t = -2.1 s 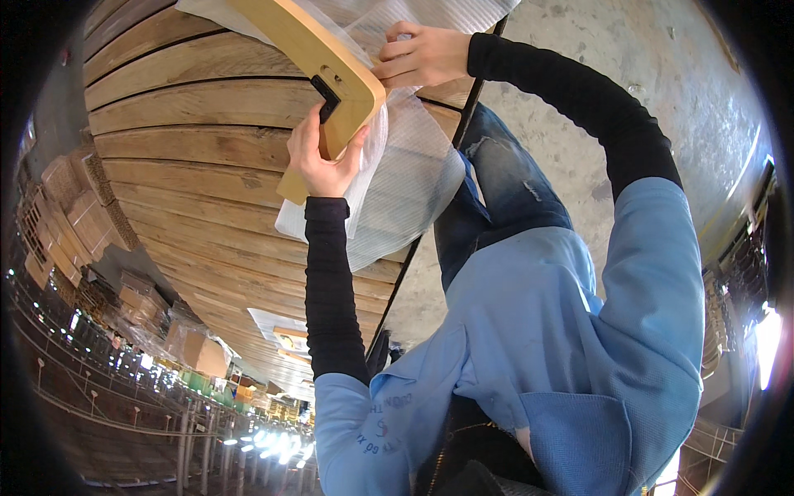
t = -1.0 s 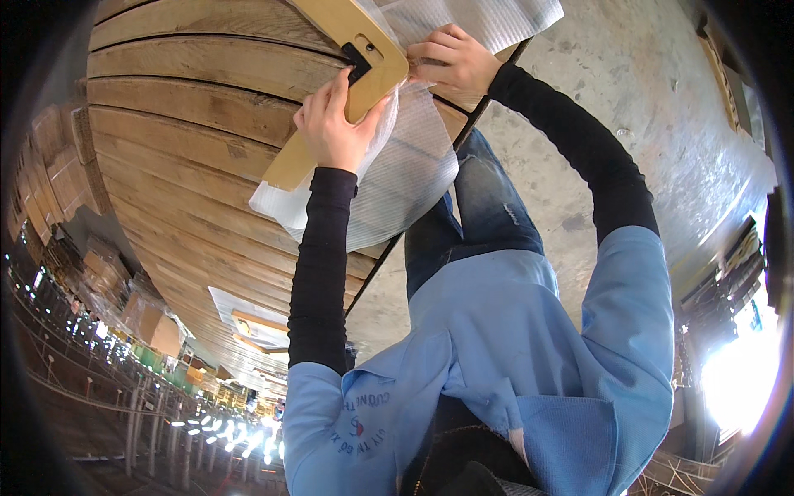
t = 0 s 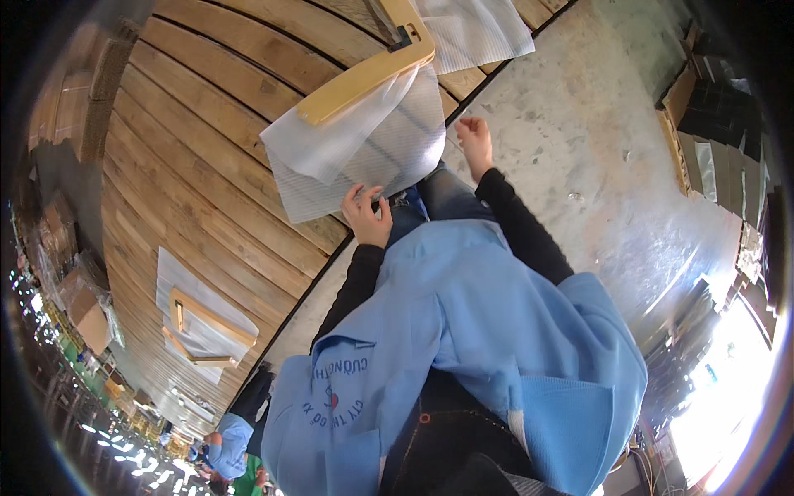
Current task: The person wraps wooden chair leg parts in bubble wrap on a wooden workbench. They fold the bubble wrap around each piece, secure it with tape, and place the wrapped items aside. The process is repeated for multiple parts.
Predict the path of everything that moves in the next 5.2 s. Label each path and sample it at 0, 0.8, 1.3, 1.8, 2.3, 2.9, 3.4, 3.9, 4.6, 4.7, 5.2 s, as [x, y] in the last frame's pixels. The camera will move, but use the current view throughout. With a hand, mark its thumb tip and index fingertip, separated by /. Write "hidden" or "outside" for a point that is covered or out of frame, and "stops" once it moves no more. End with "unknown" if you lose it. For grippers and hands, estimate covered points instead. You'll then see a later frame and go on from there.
L-shaped wooden chair leg: [403, 52] [409, 42] [310, 16] [289, 14] stops
L-shaped wooden chair leg: hidden hidden [428, 51] [412, 45] [392, 58] [401, 36] [398, 28] [405, 20] outside stops
white foam wrap sheet: [360, 146] [360, 146] [360, 146] [360, 146] [360, 146] [371, 113] [369, 113] [370, 121] [363, 100] [359, 101] [341, 120]
white foam wrap sheet: [474, 31] [474, 31] [474, 31] [474, 31] [474, 31] outside outside outside outside stops
left hand: [380, 194]/[374, 182] [387, 82]/[375, 52] [303, 47]/[287, 28] [406, 148]/[362, 139] [432, 148]/[368, 158] [358, 39]/[340, 31] [361, 39]/[344, 42] [354, 23]/[346, 21] [380, 37]/[374, 27] [379, 53]/[372, 35] [381, 94]/[381, 80]
right hand: [456, 123]/[461, 120] [455, 60]/[452, 27] [445, 68]/[431, 51] [370, 6]/outside [394, 73]/[376, 47] [355, 3]/outside [399, 13]/[412, 7] [382, 4]/outside [406, 22]/[390, 14] [417, 31]/[399, 24] [446, 67]/[425, 54]

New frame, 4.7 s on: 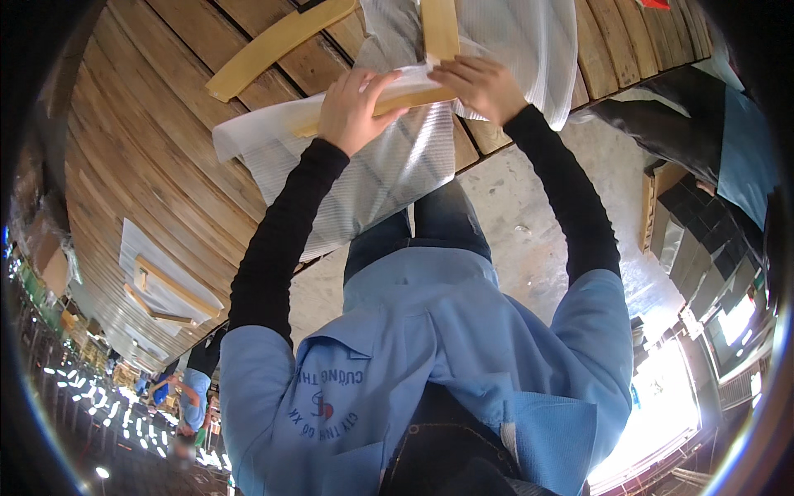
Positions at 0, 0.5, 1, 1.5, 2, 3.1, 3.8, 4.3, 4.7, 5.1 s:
L-shaped wooden chair leg: [440, 56] [440, 56] [440, 56] [504, 72] [479, 81] [440, 106] stops
white foam wrap sheet: [360, 161] [335, 161] [347, 150] [355, 173] [348, 170] [328, 164] [328, 174] stops
white foam wrap sheet: [515, 43] [515, 43] [515, 43] [515, 43] [515, 43] [492, 22] [495, 43] outside [525, 11] [525, 11]
left hand: [398, 102]/[396, 81] [384, 142]/[389, 127] [410, 114]/[408, 76] [421, 145]/[429, 102] [418, 134]/[429, 95] [412, 132]/[394, 81] [433, 136]/[449, 104] [456, 134]/[464, 95] [459, 140]/[467, 98] [468, 143]/[470, 104]
right hand: [451, 87]/[434, 74] [465, 130]/[449, 111] [472, 128]/[460, 104] [502, 80]/[510, 34] [505, 65]/[512, 19] [489, 85]/[481, 82] [491, 112]/[473, 99] outside outside outside

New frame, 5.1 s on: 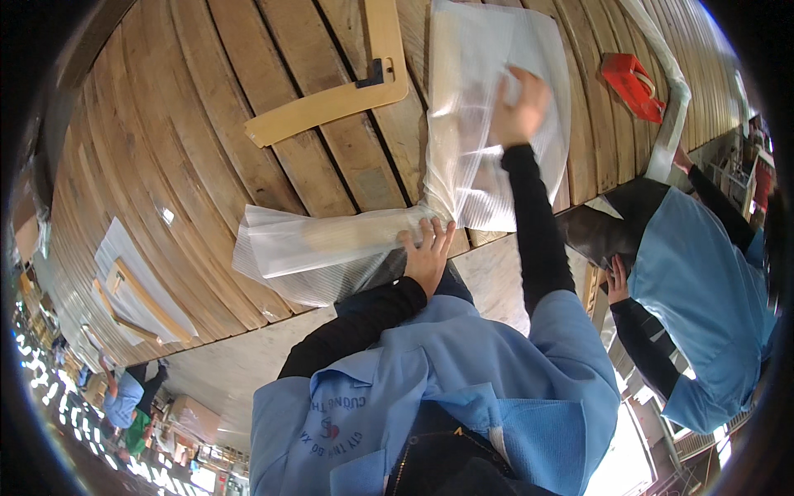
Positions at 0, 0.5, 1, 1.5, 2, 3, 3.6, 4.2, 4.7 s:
L-shaped wooden chair leg: [387, 87] [406, 114] [434, 223] [452, 219] [441, 234] [437, 201] [437, 201] [452, 177] [401, 173]
white foam wrap sheet: [323, 250] [323, 250] [323, 250] [323, 250] [323, 250] [338, 242] [347, 147] [322, 161] [339, 231]
white foam wrap sheet: [490, 114] [490, 114] [490, 114] [490, 114] [490, 114] [490, 114] [490, 114] [490, 114] [493, 155]
left hand: [441, 252]/[451, 222] [443, 256]/[451, 225] [451, 266]/[450, 239] [365, 306]/[375, 290] [417, 284]/[421, 253] [346, 293]/[343, 287] [337, 111]/[355, 120] [331, 224]/[338, 217] [357, 264]/[325, 237]
right hand: [495, 80]/[509, 67] [396, 55]/[432, 32] [434, 157]/[466, 154] [385, 244]/[376, 207] [392, 245]/[375, 204] [404, 314]/[393, 296] [468, 187]/[478, 171] [383, 227]/[387, 193] [350, 254]/[333, 197]

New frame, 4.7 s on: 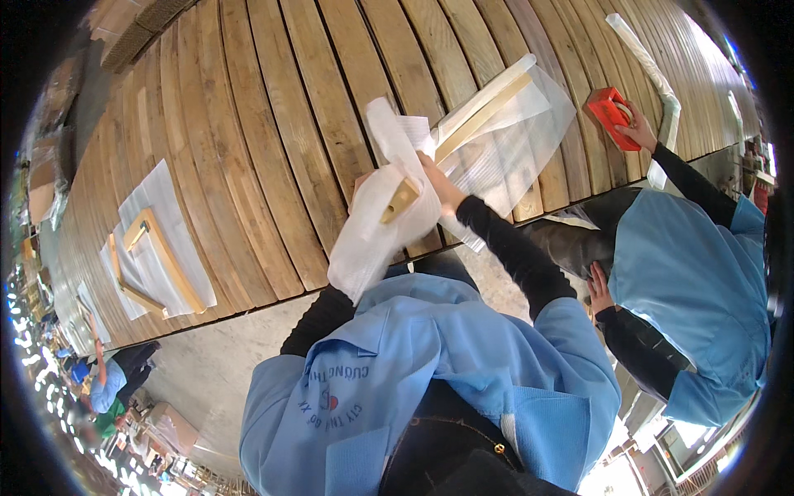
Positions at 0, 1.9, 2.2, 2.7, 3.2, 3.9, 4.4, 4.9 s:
L-shaped wooden chair leg: [447, 146] [463, 126] [462, 130] [454, 145] [453, 160] [465, 161] [465, 170] [471, 174]
white foam wrap sheet: [385, 205] [451, 195] [471, 204] [483, 226] [484, 227] [432, 216] [361, 234] [357, 241]
white foam wrap sheet: [511, 139] [511, 129] [510, 113] [501, 109] [498, 124] [508, 136] [518, 130] [520, 135]
red tape dispenser: [614, 119] [614, 119] [614, 119] [614, 119] [614, 119] [614, 119] [583, 129] [576, 144]
left hand: [404, 220]/[380, 194] [414, 229]/[396, 198] [405, 249]/[409, 218] [439, 225]/[462, 171] [456, 211]/[459, 177] [430, 216]/[440, 196] [436, 209]/[426, 173] [432, 217]/[434, 179]
right hand: [399, 212]/[392, 162] [402, 226]/[401, 193] [420, 210]/[426, 185] [474, 227]/[499, 205] [418, 258]/[461, 259] [459, 238]/[492, 214] [603, 145]/[597, 147] [586, 165]/[579, 163]

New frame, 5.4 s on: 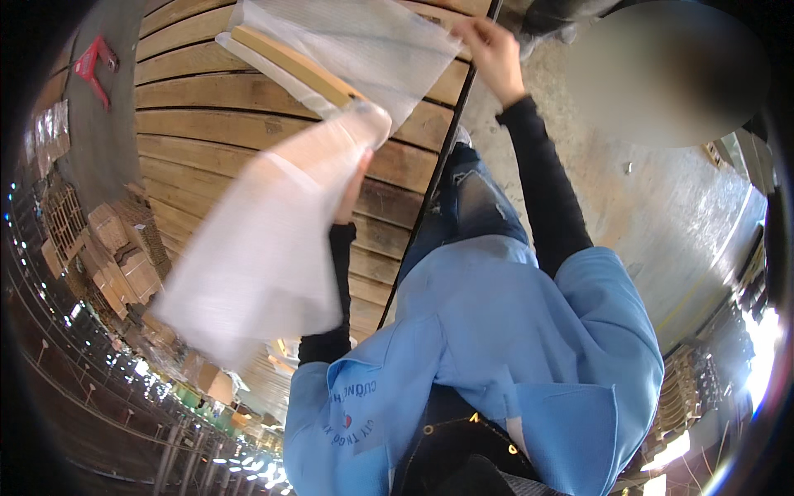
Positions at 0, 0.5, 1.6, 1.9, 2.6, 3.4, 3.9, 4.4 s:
L-shaped wooden chair leg: [347, 99] [314, 93] [339, 178] [336, 168] [322, 147] [329, 153] [321, 149] [330, 145]
white foam wrap sheet: [273, 236] [161, 203] [275, 257] [285, 237] [270, 231] [293, 216] [285, 230] [276, 243]
white foam wrap sheet: [360, 50] [367, 50] [379, 98] [381, 99] [382, 107] [397, 83] [248, 117] [260, 97]
left hand: [361, 160]/[334, 137] [301, 136]/[262, 117] [278, 257]/[279, 228] [270, 245]/[281, 220] [256, 239]/[260, 211] [311, 205]/[279, 192] [311, 195]/[287, 179] [305, 112]/[311, 108]
right hand: [457, 26]/[458, 28] [321, 157]/[360, 129] [441, 107]/[464, 108] [384, 168]/[386, 174] [356, 180]/[361, 177] [441, 81]/[490, 66] [286, 162]/[273, 133] [300, 217]/[290, 198]

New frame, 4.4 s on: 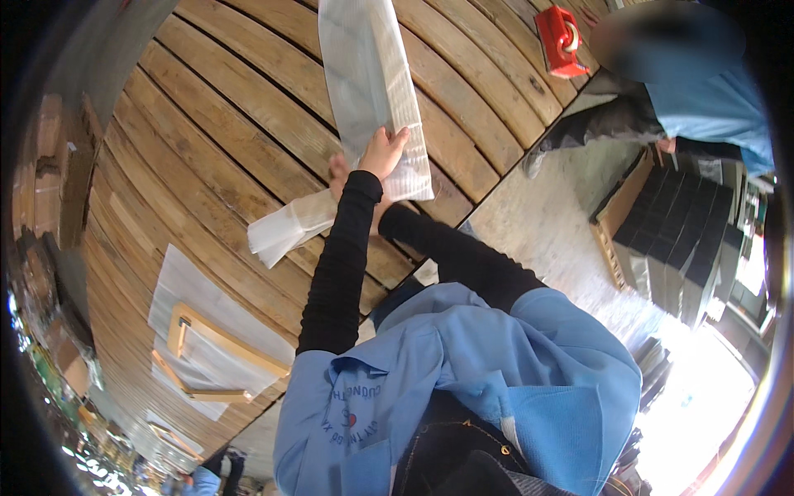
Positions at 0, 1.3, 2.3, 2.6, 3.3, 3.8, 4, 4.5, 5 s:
L-shaped wooden chair leg: [407, 167] [357, 170] [406, 96] [432, 104] [440, 97] [445, 110] [443, 113] [445, 112] [460, 98]
white foam wrap sheet: [298, 223] [300, 180] [406, 154] [408, 158] [415, 150] [420, 167] [419, 166] [422, 170] [449, 151]
white foam wrap sheet: [372, 93] [291, 85] [277, 72] [305, 122] [288, 65] [299, 60] [297, 74] [296, 60] [335, 79]
red tape dispenser: [560, 41] [560, 41] [560, 41] [560, 41] [513, 68] [512, 83] stops
left hand: [406, 132]/[396, 131] [347, 171]/[349, 137] [414, 131]/[407, 71] [419, 151]/[425, 102] [421, 137]/[429, 89] [420, 149]/[432, 97] [409, 155]/[424, 98] [415, 151]/[430, 85] [420, 155]/[431, 82]
right hand: [343, 210]/[339, 189] [410, 89]/[388, 52] [417, 125]/[414, 91] [478, 97]/[480, 77] [492, 98]/[519, 106] [491, 132]/[485, 139] [475, 139]/[471, 143] [430, 146]/[439, 159] [432, 141]/[465, 93]

